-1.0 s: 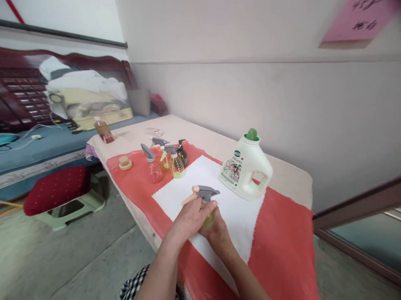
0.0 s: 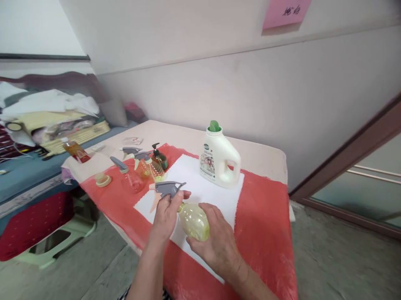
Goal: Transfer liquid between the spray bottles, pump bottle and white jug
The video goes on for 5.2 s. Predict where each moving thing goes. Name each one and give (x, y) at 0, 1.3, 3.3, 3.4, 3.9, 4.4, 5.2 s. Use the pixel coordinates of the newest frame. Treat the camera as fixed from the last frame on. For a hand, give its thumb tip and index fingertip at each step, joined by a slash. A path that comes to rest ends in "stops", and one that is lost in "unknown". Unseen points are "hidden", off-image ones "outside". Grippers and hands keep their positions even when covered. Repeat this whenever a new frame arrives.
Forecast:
smooth round yellow spray bottle: (194, 221) (198, 238) (194, 244) (195, 244) (270, 186) (253, 172) (255, 172)
grey spray head with peach trigger: (167, 188) (176, 188) (175, 196) (175, 196) (308, 164) (262, 154) (262, 154)
left hand: (180, 191)/(187, 194) (188, 192)/(194, 202) (190, 201)/(196, 208) (191, 202)/(197, 208) (196, 202)/(197, 195) (194, 202)/(195, 196) (185, 197)/(185, 196)
right hand: (196, 235)/(199, 206) (206, 223)/(189, 210) (197, 269)/(183, 211) (197, 270)/(183, 212) (263, 182)/(277, 176) (254, 167)/(260, 165) (198, 219)/(202, 208)

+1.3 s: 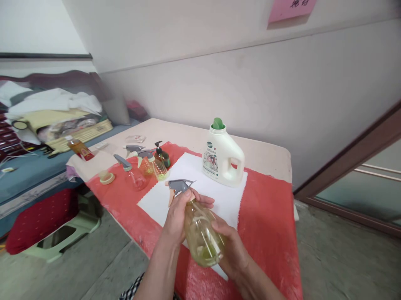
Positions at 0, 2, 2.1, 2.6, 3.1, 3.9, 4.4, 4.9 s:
smooth round yellow spray bottle: (203, 235) (199, 242) (199, 241) (275, 184) (256, 170) stops
grey spray head with peach trigger: (179, 186) (178, 194) (179, 194) (315, 162) (266, 152) stops
ribbed yellow spray bottle: (159, 170) (159, 170) (159, 170) (159, 170) (159, 170) (159, 170) (158, 169) (177, 180)
grey spray head with pale green trigger: (147, 155) (147, 155) (147, 155) (147, 155) (147, 155) (147, 155) (145, 155) (157, 159)
left hand: (191, 190)/(198, 200) (194, 199)/(199, 206) (194, 199)/(200, 206) (200, 200)/(200, 193) (198, 199)/(198, 194) (188, 195)/(188, 193) (164, 169)/(155, 170) (182, 173)/(178, 170)
right hand: (210, 220)/(193, 207) (202, 266)/(186, 209) (202, 267)/(187, 209) (267, 180)/(282, 175) (258, 165)/(264, 163) (201, 217)/(205, 206) unknown

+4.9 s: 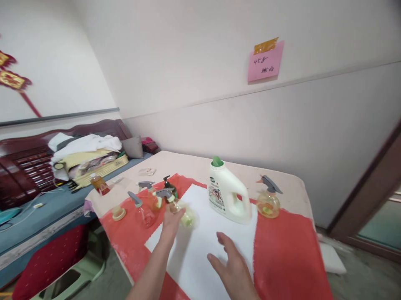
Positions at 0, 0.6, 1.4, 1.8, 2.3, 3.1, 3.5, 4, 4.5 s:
ribbed yellow spray bottle: (185, 215) (207, 266) (211, 271) (208, 275) (208, 270) (205, 271) (204, 268) (203, 279) (215, 250)
grey spray head with pale green trigger: (165, 194) (189, 212) (190, 214) (188, 214) (192, 215) (188, 214) (187, 213) (163, 213) (133, 225)
left hand: (189, 208)/(185, 205) (196, 215)/(203, 219) (202, 217)/(207, 228) (198, 218)/(204, 223) (203, 218)/(206, 230) (198, 217)/(205, 227) (197, 216)/(203, 225) (172, 208)/(177, 212) (142, 213)/(148, 215)
right hand: (213, 251)/(217, 234) (206, 265)/(202, 247) (207, 264)/(204, 246) (214, 263)/(204, 250) (205, 270)/(207, 248) (207, 269)/(201, 248) (210, 266)/(206, 246) (203, 290)/(204, 256) (213, 260)/(222, 238)

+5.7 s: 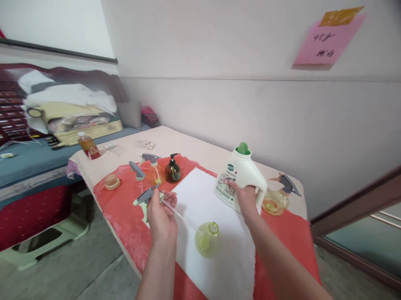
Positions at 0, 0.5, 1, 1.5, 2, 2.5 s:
white detergent jug with green spout: (240, 181) (277, 227) (292, 244) (317, 272) (318, 271) hidden
right hand: (230, 180)/(241, 176) (257, 221)/(286, 198) unknown

